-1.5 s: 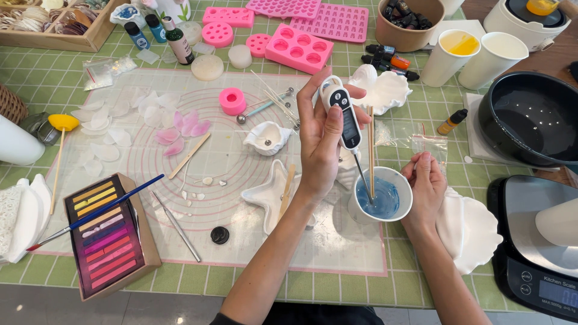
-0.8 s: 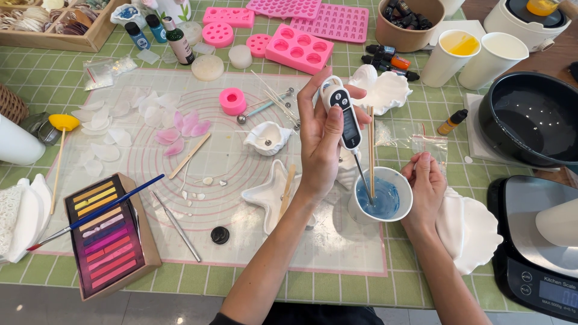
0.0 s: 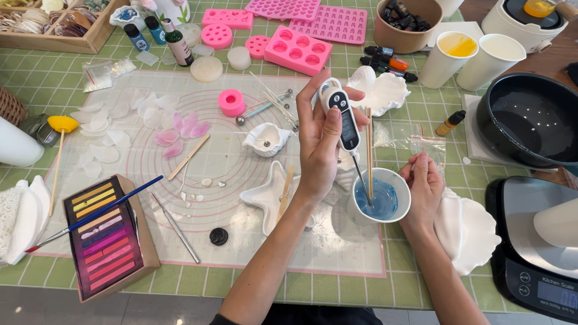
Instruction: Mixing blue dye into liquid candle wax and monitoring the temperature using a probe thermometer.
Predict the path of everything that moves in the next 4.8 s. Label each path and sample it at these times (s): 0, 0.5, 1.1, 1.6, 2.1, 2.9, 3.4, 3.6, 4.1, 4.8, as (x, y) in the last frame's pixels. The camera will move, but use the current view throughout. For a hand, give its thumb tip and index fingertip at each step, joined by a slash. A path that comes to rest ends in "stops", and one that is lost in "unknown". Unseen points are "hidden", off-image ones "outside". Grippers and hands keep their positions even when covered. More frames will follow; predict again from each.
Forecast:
white digital probe thermometer: (344, 121) (344, 120) (343, 120) (344, 120) (345, 120) (345, 121) (358, 94) (375, 81) (397, 91) (410, 100)
left hand: (335, 109)/(328, 72) (335, 108)/(327, 73) (334, 108)/(326, 72) (335, 109)/(327, 74) (335, 108)/(327, 72) (335, 108)/(327, 72) (345, 80)/(331, 35) (364, 64)/(348, 8) (394, 76)/(383, 18) (409, 80)/(406, 28)
right hand: (425, 156)/(409, 164) (425, 156)/(409, 164) (425, 155)/(409, 163) (426, 155)/(410, 163) (426, 155)/(410, 163) (428, 155)/(412, 164) (426, 159)/(409, 158) (424, 161)/(411, 162) (466, 158)/(452, 153) (364, 226)/(399, 181)

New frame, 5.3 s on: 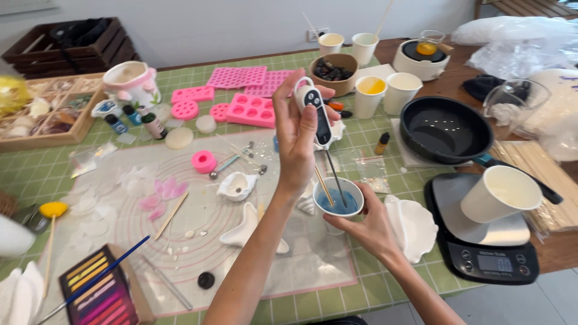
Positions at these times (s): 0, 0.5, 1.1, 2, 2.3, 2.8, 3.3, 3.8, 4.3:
white digital probe thermometer: (317, 117) (357, 47) (360, 29) (350, 47) (349, 45) (357, 51) (356, 54) (363, 49) (340, 59)
paper cup of blue wax: (338, 202) (363, 134) (372, 108) (362, 119) stops
wooden stirring chopsticks: (322, 185) (351, 123) (363, 100) (364, 96) stops
crumpled white tissue: (506, 115) (506, 115) (506, 115) (506, 115) (506, 115) (506, 115) (506, 115) (516, 101) hidden
left hand: (312, 105)/(303, 74) (356, 29)/(346, 3) (363, 22)/outside (356, 42)/(343, 23) (357, 43)/(345, 24) (360, 44)/(351, 26) (357, 38)/(349, 21) (365, 36)/(357, 19) (339, 48)/(326, 28)
right hand: (329, 218)/(345, 186) (353, 141)/(371, 117) (362, 113)/(375, 92) (351, 127)/(377, 108) (351, 128)/(395, 86) outside (511, 125)/(515, 114) (511, 112)/(522, 110) unknown

